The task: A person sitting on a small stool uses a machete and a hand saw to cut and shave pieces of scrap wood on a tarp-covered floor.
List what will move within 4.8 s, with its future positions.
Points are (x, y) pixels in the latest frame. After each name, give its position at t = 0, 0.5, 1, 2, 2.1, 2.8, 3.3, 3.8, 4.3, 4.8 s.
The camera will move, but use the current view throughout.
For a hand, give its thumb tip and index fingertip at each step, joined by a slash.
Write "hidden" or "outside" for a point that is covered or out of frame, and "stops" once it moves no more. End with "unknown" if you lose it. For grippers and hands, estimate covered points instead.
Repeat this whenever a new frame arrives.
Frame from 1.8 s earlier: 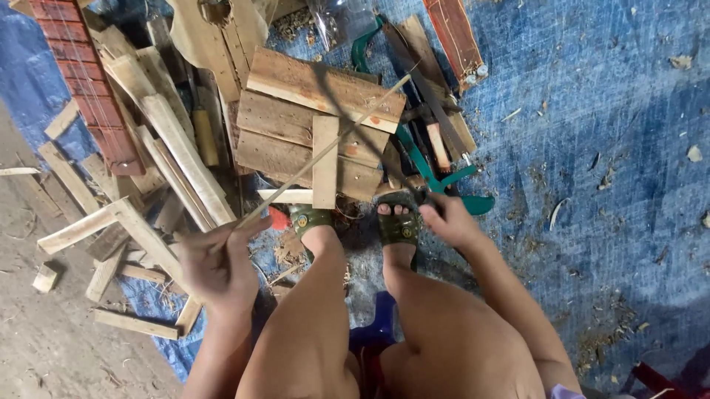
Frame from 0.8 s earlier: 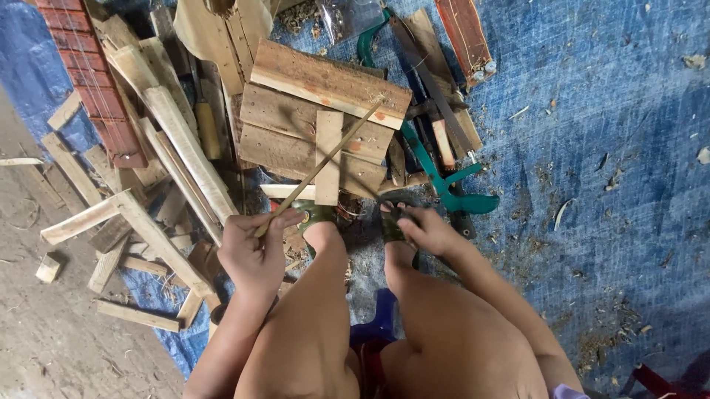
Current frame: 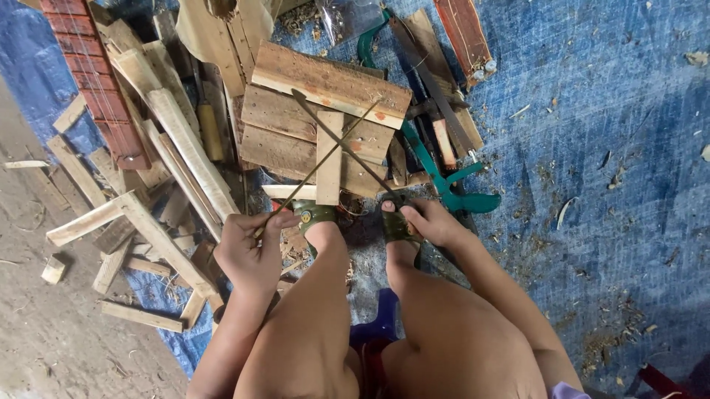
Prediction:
curved machete with long handle: (377, 178) (384, 173) (396, 170) (423, 126) (424, 125) (398, 143) (375, 175) (360, 208) (363, 202) (368, 197)
thin wooden stick: (318, 165) (318, 170) (320, 174) (353, 200) (363, 199) (385, 188) (348, 154) (360, 170) (362, 162) (357, 157)
left hand: (283, 214)/(272, 217) (289, 218)/(279, 224) (269, 218)/(267, 228) (297, 221)/(290, 229) (305, 226)/(299, 234) (367, 208)/(367, 195) (338, 185)/(335, 185) (351, 226)/(340, 221) (348, 213)/(347, 202) (341, 210)/(346, 204)
right hand: (407, 205)/(404, 221) (408, 202)/(410, 219) (418, 200)/(422, 216) (421, 182)/(421, 143) (421, 179)/(418, 151) (405, 193)/(405, 158) (401, 207)/(404, 173) (390, 227)/(397, 212) (389, 222)/(401, 206) (387, 218)/(408, 203)

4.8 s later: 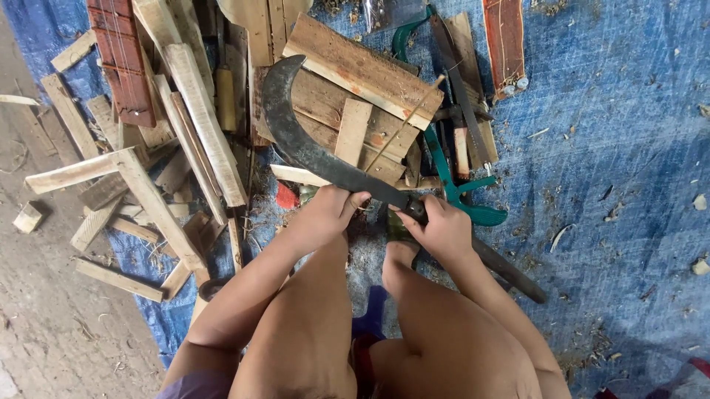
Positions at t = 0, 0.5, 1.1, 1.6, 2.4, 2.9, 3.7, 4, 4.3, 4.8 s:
curved machete with long handle: (383, 192) (384, 187) (428, 150) (374, 202) (378, 190) (373, 198) (376, 195) (379, 193) (378, 194) (407, 159)
thin wooden stick: (383, 150) (378, 155) (361, 163) (371, 168) (360, 160) (360, 167) (365, 162) (356, 163) (354, 166) (348, 171)
left hand: (359, 201)/(362, 196) (358, 186)/(341, 210) (346, 191)/(330, 216) (341, 199)/(341, 216) (341, 188)/(342, 201) (350, 196)/(333, 216) (348, 191)/(346, 209) (340, 186)/(345, 202) (343, 189)/(339, 210) (344, 192)/(331, 216)
right hand: (400, 215)/(421, 204) (400, 212)/(423, 203) (432, 189)/(450, 198) (397, 225)/(407, 213) (400, 215)/(418, 205) (395, 226)/(407, 215) (395, 219)/(410, 207) (395, 218)/(416, 208) (394, 217)/(413, 208) (419, 199)/(431, 206)

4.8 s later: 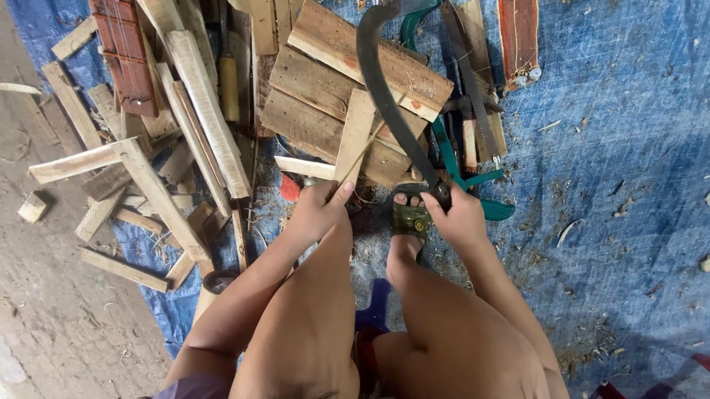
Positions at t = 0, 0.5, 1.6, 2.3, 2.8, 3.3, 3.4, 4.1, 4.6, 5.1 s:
curved machete with long handle: (415, 153) (378, 197) (383, 188) (379, 193) (383, 187) (386, 186) (386, 185) (389, 184) (381, 192) (380, 198)
thin wooden stick: (355, 164) (362, 173) (360, 163) (360, 166) (357, 167) (358, 166) (358, 167) (360, 166) (361, 170) (362, 180)
left hand: (350, 186)/(337, 210) (359, 207)/(342, 214) (351, 185)/(338, 205) (354, 187)/(339, 206) (352, 180)/(345, 201) (352, 183)/(340, 205) (352, 183)/(341, 206) (348, 181)/(348, 208) (348, 185)/(358, 192) (363, 207)/(361, 202)
right hand: (426, 194)/(438, 200) (402, 224)/(413, 208) (401, 212)/(420, 202) (393, 220)/(406, 212) (399, 212)/(418, 203) (401, 208)/(423, 199) (401, 207)/(424, 199) (408, 208)/(423, 207) (399, 216)/(414, 203) (398, 221)/(413, 204)

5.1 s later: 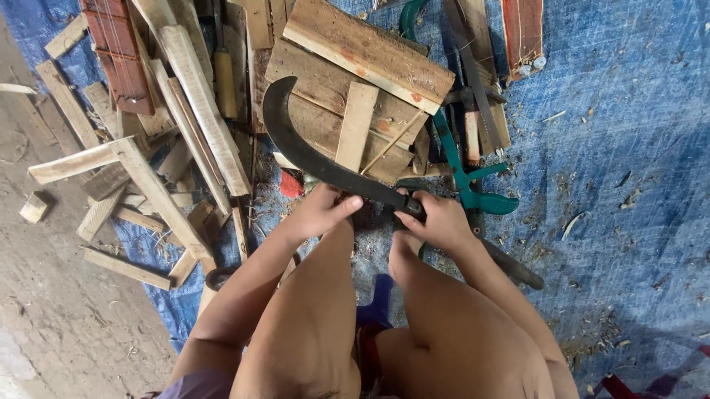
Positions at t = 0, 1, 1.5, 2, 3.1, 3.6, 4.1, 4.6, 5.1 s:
curved machete with long handle: (380, 193) (390, 174) (381, 188) (381, 191) (380, 193) (379, 197) (383, 186) (405, 154) (393, 176)
thin wooden stick: (361, 175) (347, 173) (350, 181) (349, 181) (351, 195) (351, 196) (347, 202) (342, 203) (337, 199)
left hand: (362, 203)/(360, 198) (354, 184)/(336, 203) (356, 194)/(349, 201) (347, 187)/(347, 206) (363, 201)/(349, 214) (368, 207)/(364, 203) (360, 185)/(350, 209) (361, 185)/(338, 214) (350, 172)/(356, 183)
right hand: (399, 216)/(414, 198) (405, 202)/(428, 196) (400, 214)/(414, 205) (402, 219)/(413, 204) (399, 219)/(411, 205) (393, 221)/(409, 204) (398, 209)/(420, 195) (412, 193)/(432, 192) (407, 203)/(423, 203)

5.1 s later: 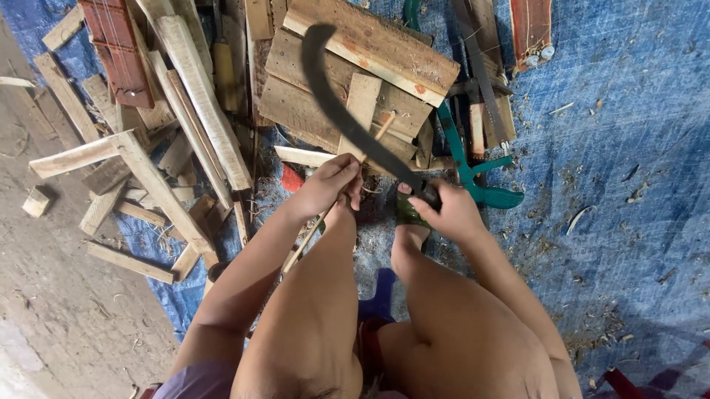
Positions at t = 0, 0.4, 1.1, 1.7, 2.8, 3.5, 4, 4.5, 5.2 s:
curved machete with long handle: (397, 168) (383, 183) (384, 179) (386, 174) (382, 183) (382, 185) (384, 177) stops
left hand: (354, 165)/(360, 176) (353, 176)/(349, 193) (361, 183)/(351, 173) (365, 172)/(342, 183) (361, 193)/(355, 196) (366, 190)/(347, 202) (359, 178)/(351, 198) (371, 184)/(351, 200) (361, 179)/(351, 199)
right hand: (412, 197)/(428, 197) (399, 208)/(416, 198) (400, 204)/(418, 195) (401, 199)/(423, 190) (399, 210)/(412, 203) (396, 209)/(411, 198) (396, 200)/(418, 188) (396, 211)/(406, 203) (397, 205)/(414, 194)

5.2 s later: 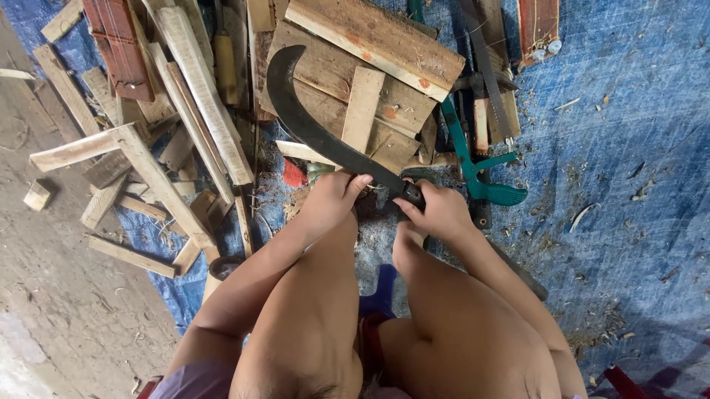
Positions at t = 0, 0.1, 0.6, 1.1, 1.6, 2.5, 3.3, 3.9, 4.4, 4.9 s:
curved machete with long handle: (384, 176) (385, 175) (394, 160) (377, 189) (380, 187) (387, 168) (416, 119) (423, 108) (451, 95) (415, 127)
thin wooden stick: (332, 196) (331, 195) (335, 197) (334, 199) (332, 198) (330, 202) (348, 119) (324, 131) (325, 131) (327, 138)
left hand: (363, 176)/(352, 196) (362, 172)/(350, 199) (372, 178)/(349, 200) (383, 190)/(358, 199) (376, 194)/(364, 186) (372, 176)/(354, 186) (388, 116)/(365, 117) (394, 102)/(358, 119) (364, 85)/(362, 98) (364, 111)/(367, 108)
right hand: (398, 202)/(416, 191) (399, 200)/(419, 189) (403, 197)/(424, 195) (392, 215)/(404, 200) (391, 210)/(409, 195) (401, 199)/(416, 200) (432, 150)/(446, 149) (434, 138)/(454, 140) (457, 141)/(471, 159) (434, 160)/(444, 163)

